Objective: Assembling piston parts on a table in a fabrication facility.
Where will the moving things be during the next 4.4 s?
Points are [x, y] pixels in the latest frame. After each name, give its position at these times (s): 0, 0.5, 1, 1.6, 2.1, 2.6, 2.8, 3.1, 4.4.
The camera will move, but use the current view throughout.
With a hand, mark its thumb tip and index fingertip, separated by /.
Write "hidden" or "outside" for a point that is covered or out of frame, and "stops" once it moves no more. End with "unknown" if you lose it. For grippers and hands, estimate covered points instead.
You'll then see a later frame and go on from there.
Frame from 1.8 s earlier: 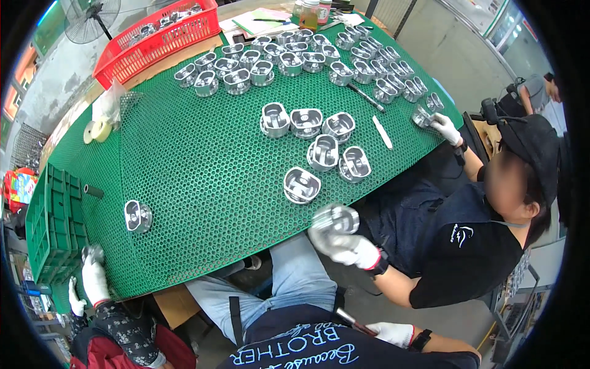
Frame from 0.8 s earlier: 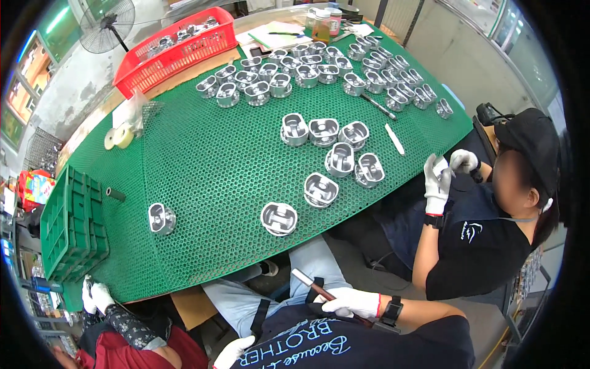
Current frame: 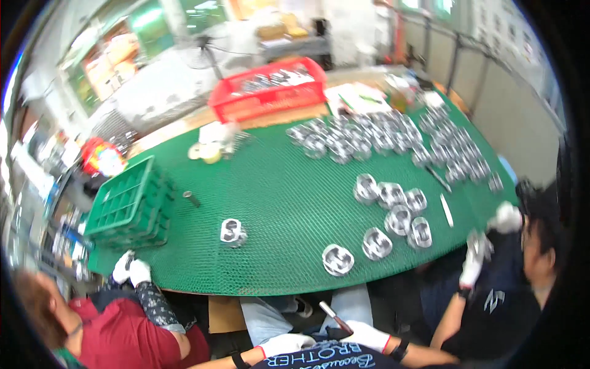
red-handled steel gauge rod: [341, 323] [318, 306] [340, 296] [330, 338] [316, 333] [313, 340] [306, 341] [299, 349] [328, 336]
left hand: [309, 354]/[313, 347] [306, 340]/[310, 340] [319, 341]/[323, 340] [315, 356]/[314, 343] [313, 359]/[311, 347] [316, 359]/[317, 348] [313, 364]/[310, 352] outside outside/[299, 363]
right hand: [335, 341]/[333, 333] [411, 288]/[413, 275] [365, 292]/[355, 286] [328, 360]/[330, 347] [314, 355]/[315, 341] [314, 357]/[313, 339] [314, 359]/[311, 345] [313, 359]/[309, 351] [330, 349]/[330, 346]

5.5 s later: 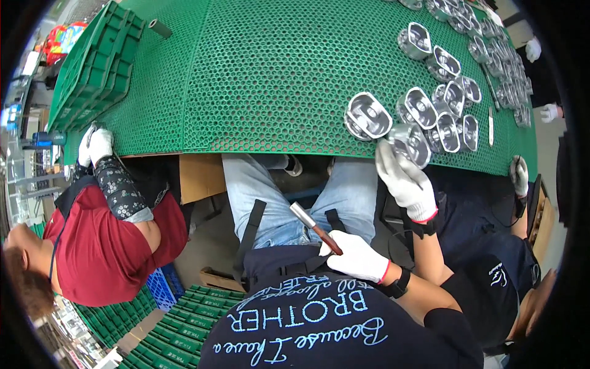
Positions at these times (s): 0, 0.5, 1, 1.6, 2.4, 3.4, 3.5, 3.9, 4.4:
red-handled steel gauge rod: [324, 235] [354, 202] [358, 206] [348, 202] [361, 243] [364, 245] [370, 244] [405, 243] [416, 259]
left hand: [242, 336]/[247, 331] [230, 322]/[239, 314] [296, 230]/[292, 223] [324, 258]/[307, 236] [334, 230]/[327, 232] [322, 227]/[323, 226] [321, 227]/[322, 226] [328, 248]/[321, 241] [341, 265]/[341, 248]
right hand: [327, 260]/[327, 253] [351, 229]/[349, 220] [350, 227]/[349, 215] [343, 228]/[342, 212] [355, 261]/[349, 236] [352, 259]/[352, 248] [357, 252]/[362, 252] [387, 236]/[395, 245] [409, 249]/[419, 253]

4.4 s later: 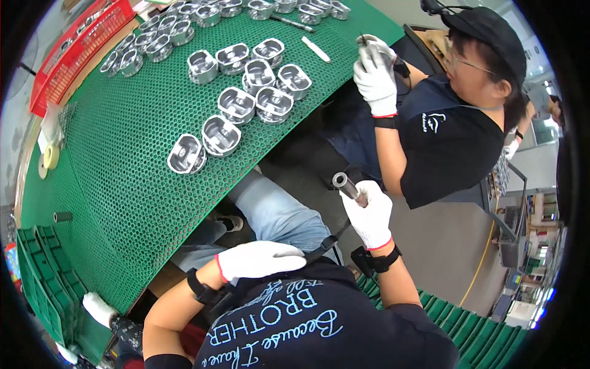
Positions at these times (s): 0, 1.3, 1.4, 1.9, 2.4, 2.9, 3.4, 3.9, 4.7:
red-handled steel gauge rod: [358, 196] [327, 239] [311, 243] [305, 239] [311, 235] [329, 209] [259, 170] [225, 143] [274, 237]
left hand: [302, 261]/[299, 248] [306, 267]/[313, 249] [302, 267]/[310, 257] [303, 252]/[313, 244] [306, 248]/[315, 244] [281, 233]/[277, 219] [221, 281]/[220, 272] [206, 163]/[180, 154] [247, 274]/[244, 272]
right hand: [345, 197]/[354, 191] [315, 264]/[321, 242] [304, 270]/[309, 251] [303, 263]/[303, 244] [309, 260]/[310, 245] [322, 231]/[326, 221] [253, 185]/[249, 182] [215, 159]/[211, 157] [279, 236]/[279, 236]

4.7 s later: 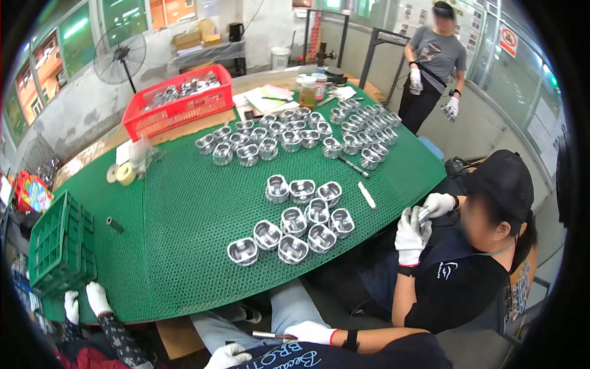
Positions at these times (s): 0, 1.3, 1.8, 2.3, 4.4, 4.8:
red-handled steel gauge rod: [284, 337] [246, 285] [245, 285] [266, 292] [247, 294] [263, 294]
silver aluminium piston: [242, 251] [221, 280] [207, 285] [207, 288] [76, 307] [76, 307]
silver aluminium piston: [292, 249] [292, 249] [292, 249] [292, 249] [218, 288] [214, 286]
left hand: [247, 357]/[244, 356] [211, 277]/[208, 262] [215, 295]/[186, 271] [222, 298]/[198, 272] [225, 302]/[200, 267] [226, 299]/[204, 269]
right hand: [289, 337]/[289, 338] [230, 286]/[221, 281] [250, 293]/[247, 280] [236, 298]/[234, 285] [251, 295]/[239, 284] [264, 299]/[261, 289]

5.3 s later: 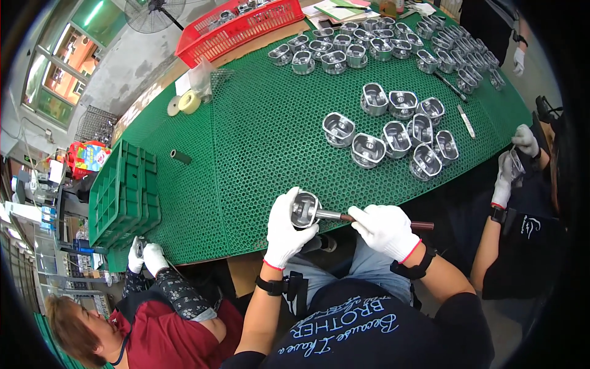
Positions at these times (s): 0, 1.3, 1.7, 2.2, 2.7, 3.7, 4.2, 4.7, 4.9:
red-handled steel gauge rod: [356, 219] [365, 222] [362, 219] [358, 223] [357, 222] [359, 222] [380, 215] [366, 213] [369, 223]
left hand: [315, 225]/[298, 190] [312, 221]/[290, 188] [310, 220]/[287, 187] [309, 218]/[288, 185] [308, 219]/[288, 185] [309, 219]/[292, 188] [300, 217]/[291, 185] [296, 235]/[278, 196] [320, 225]/[290, 188]
right hand: [355, 226]/[355, 215] [337, 225]/[336, 210] [323, 222]/[327, 208] [319, 222]/[323, 207] [321, 221]/[325, 210] [323, 222]/[323, 203] [362, 214]/[364, 197] [330, 209]/[330, 196] [330, 221]/[333, 210]

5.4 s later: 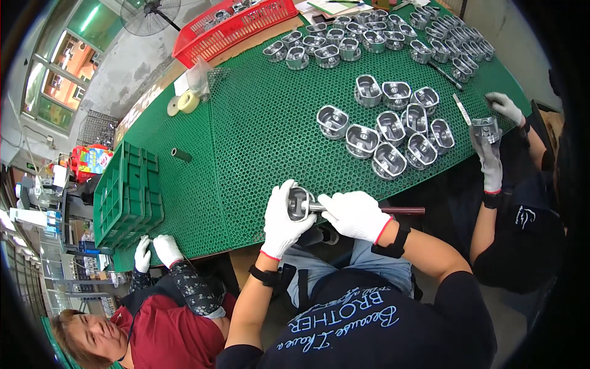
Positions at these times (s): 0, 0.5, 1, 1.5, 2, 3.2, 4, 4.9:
red-handled steel gauge rod: [361, 209] [360, 214] [358, 211] [360, 210] [359, 214] [347, 213] [371, 224] [344, 192]
silver aluminium piston: [298, 204] [296, 204] [296, 204] [297, 202] [298, 202] [290, 200] [254, 200] [178, 205]
silver aluminium piston: [486, 131] [486, 131] [486, 131] [486, 131] [486, 131] [486, 131] [486, 131] [308, 186]
left hand: [313, 215]/[292, 182] [309, 216]/[291, 183] [309, 214]/[291, 183] [307, 216]/[293, 185] [306, 216]/[290, 185] [304, 217]/[289, 186] [273, 210]/[260, 187] [315, 185]/[317, 174]
right hand: [324, 217]/[326, 203] [321, 218]/[325, 205] [321, 217]/[322, 203] [323, 215]/[331, 208] [322, 216]/[329, 209] [353, 222]/[356, 209] [378, 234]/[378, 221] [331, 211]/[322, 205]

